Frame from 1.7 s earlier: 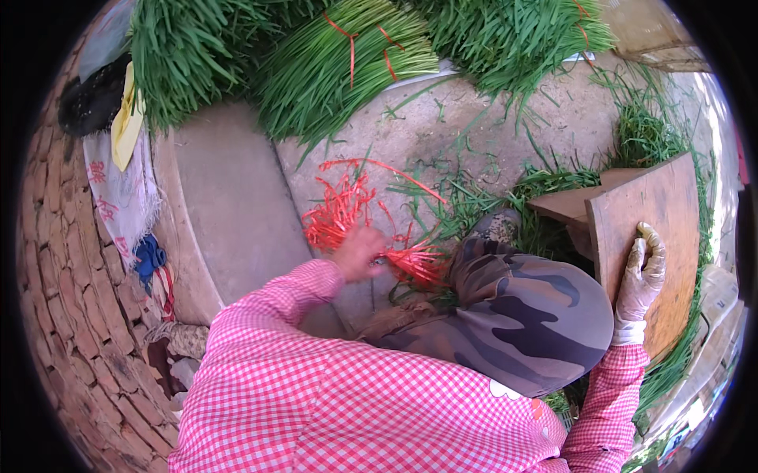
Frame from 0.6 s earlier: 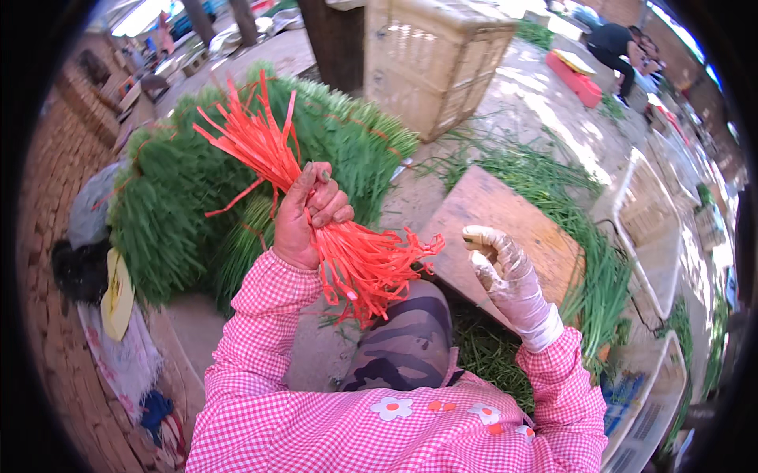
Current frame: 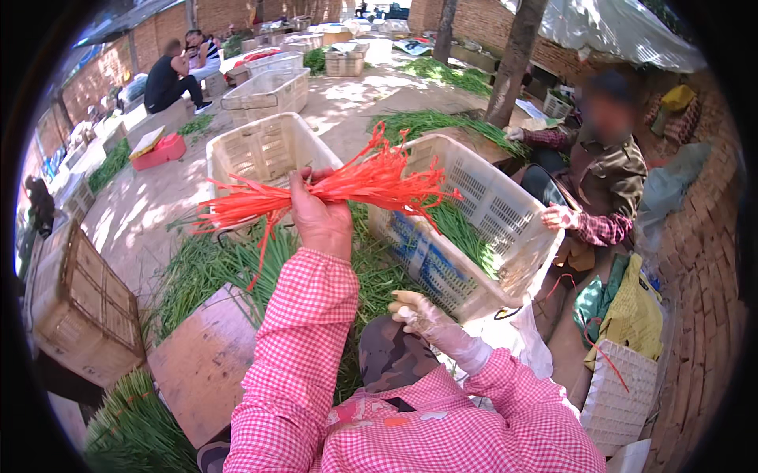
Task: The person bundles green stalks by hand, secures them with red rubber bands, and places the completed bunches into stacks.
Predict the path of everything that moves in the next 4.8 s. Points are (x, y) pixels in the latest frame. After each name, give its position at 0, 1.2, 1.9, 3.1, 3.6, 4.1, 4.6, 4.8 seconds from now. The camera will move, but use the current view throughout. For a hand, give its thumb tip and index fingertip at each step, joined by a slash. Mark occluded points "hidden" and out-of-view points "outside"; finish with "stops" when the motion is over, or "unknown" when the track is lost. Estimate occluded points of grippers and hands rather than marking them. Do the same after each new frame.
bundle of red plastic ties: (326, 192) (515, 237) (518, 241) (517, 245) (518, 247) (497, 257) (368, 276) (307, 278)
left hand: (298, 170)/(308, 173) (457, 334)/(460, 313) (457, 334)/(461, 313) unknown
right hand: (406, 303)/(398, 289) (520, 215)/(515, 216) (526, 219)/(523, 218) (523, 225)/(522, 221) (525, 229)/(522, 224) (492, 250)/(484, 246) (380, 309)/(369, 309) (331, 340)/(323, 337)

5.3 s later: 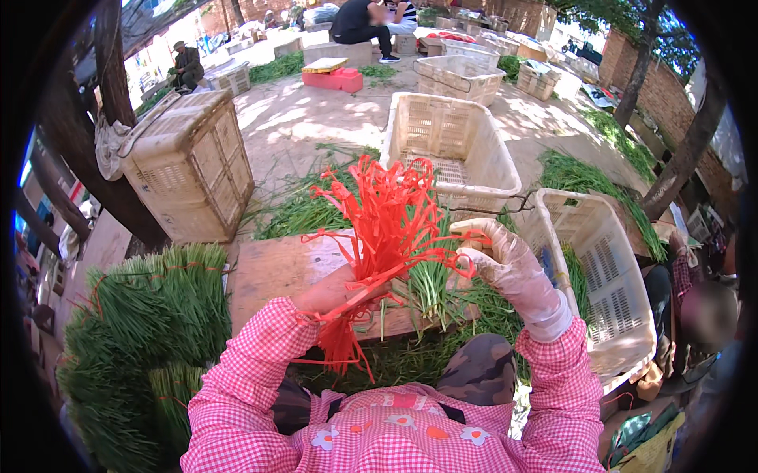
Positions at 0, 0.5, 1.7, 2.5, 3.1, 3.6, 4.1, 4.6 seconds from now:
bundle of red plastic ties: (373, 260) (326, 246) hidden hidden hidden hidden hidden hidden
single red plastic tie: hidden (425, 243) (293, 290) (345, 286) stops
bunch of green stalks: (429, 272) (429, 272) (429, 272) (452, 247) (435, 277) (427, 280) (518, 214) (381, 230)
left hand: (392, 284)/(403, 277) (324, 278)/(333, 262) (240, 418)/(236, 412) (375, 315)/(368, 307) (421, 331)/(418, 318) (345, 300)/(335, 270) (365, 294)/(352, 258) (414, 257)/(421, 250)
right hand: (466, 255)/(458, 234) (474, 227)/(463, 221) (369, 282)/(377, 269) (465, 276)/(464, 270) (430, 305)/(433, 298) (420, 329)/(447, 309) (510, 266)/(538, 239) (426, 312)/(413, 284)

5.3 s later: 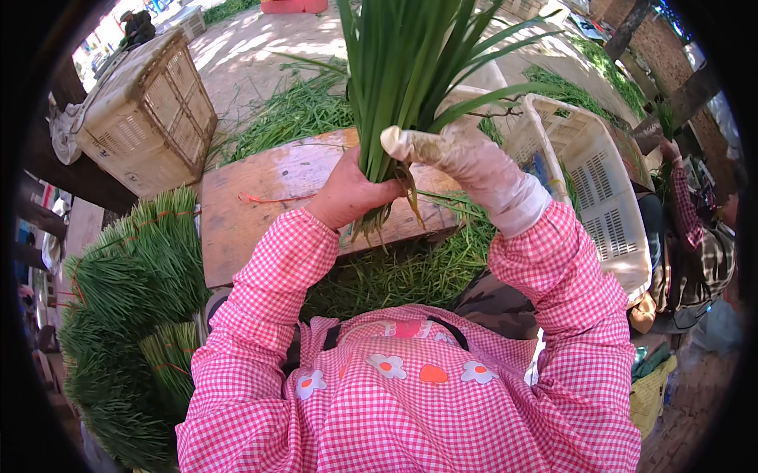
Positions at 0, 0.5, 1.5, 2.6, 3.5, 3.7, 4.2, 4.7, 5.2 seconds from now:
bunch of green stalks: (391, 95) (327, 114) (239, 204) (251, 206) (251, 208) (254, 210) (239, 208) stops
left hand: (400, 185)/(405, 156) (376, 173)/(356, 134) (217, 187)/(222, 181) (236, 188)/(243, 184) (230, 190)/(237, 185) (236, 190)/(241, 186) (217, 193)/(223, 188) stops
right hand: (392, 153)/(389, 122) (327, 163)/(345, 147) (427, 174)/(423, 168) (332, 211)/(337, 201) (366, 211)/(364, 199) (337, 201)/(327, 205) (437, 219)/(440, 198) (387, 198)/(388, 197) (451, 177)/(454, 154)

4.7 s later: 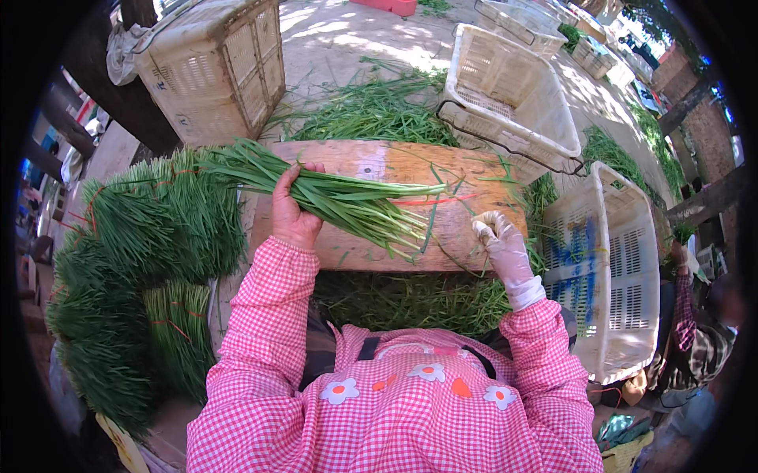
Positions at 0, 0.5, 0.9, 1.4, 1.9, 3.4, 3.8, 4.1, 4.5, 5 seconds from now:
bunch of green stalks: (320, 193) (318, 194) (342, 193) (419, 154) (387, 172) (343, 161) (356, 160) stops
left hand: (297, 169)/(301, 166) (298, 168)/(303, 167) (350, 178)/(359, 179) (389, 212)/(412, 199) (398, 222)/(424, 224) (353, 197)/(364, 207) (343, 206)/(361, 214) (346, 211)/(373, 210) (346, 202)/(367, 202) (356, 208)/(385, 201)
right hand: (469, 228)/(468, 227) (528, 226)/(535, 205) (399, 289)/(397, 261) (422, 227)/(411, 227) (403, 233)/(367, 264) (486, 260)/(489, 250) (440, 204)/(467, 152) (430, 172)/(433, 147) (468, 157)/(473, 138) (425, 182)/(417, 177)

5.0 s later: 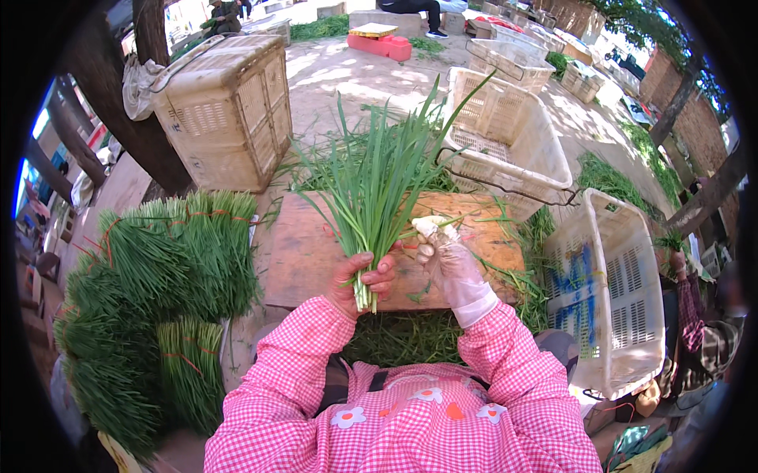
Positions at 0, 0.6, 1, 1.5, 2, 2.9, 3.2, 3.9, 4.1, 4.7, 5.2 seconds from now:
bunch of green stalks: (371, 210) (360, 203) (355, 210) (376, 220) (342, 209) (359, 212) (362, 210) (368, 203) (371, 205) (373, 219) (341, 210)
left hand: (368, 254)/(393, 246) (386, 252)/(396, 246) (374, 251)/(391, 242) (391, 259)/(404, 257) (376, 237)/(382, 235) (389, 258)/(394, 251) (392, 259)/(395, 255) (402, 271)/(404, 261) (400, 270)/(404, 261) (390, 255)/(400, 261) (365, 236)/(375, 246)
right hand: (429, 228)/(422, 223) (411, 279)/(403, 271) (440, 245)/(434, 238) (408, 284)/(405, 276) (419, 362)/(408, 330) (392, 309)/(395, 314) (390, 362)/(398, 361) (393, 238)/(399, 240) (397, 238)/(400, 241) (413, 248)/(414, 244) (422, 307)/(425, 298)

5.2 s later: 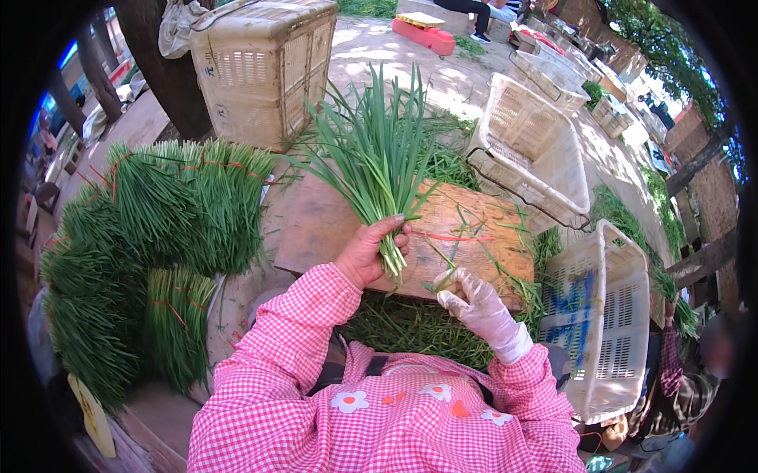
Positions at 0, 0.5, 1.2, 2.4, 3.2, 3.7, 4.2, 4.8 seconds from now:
bunch of green stalks: (379, 183) (400, 179) (387, 180) (491, 236) (464, 246) (453, 239) (459, 238) (459, 242)
left hand: (398, 214)/(405, 226) (411, 237)/(414, 231) (408, 235)/(407, 237) (419, 283)/(424, 239) (427, 309)/(430, 301) stops
right hand: (442, 295)/(447, 287) (411, 254)/(419, 256) (396, 285)/(386, 287) (431, 250)/(429, 242) (513, 232)/(508, 227) (527, 254)/(537, 238) (517, 268)/(518, 260) (509, 230)/(515, 226)

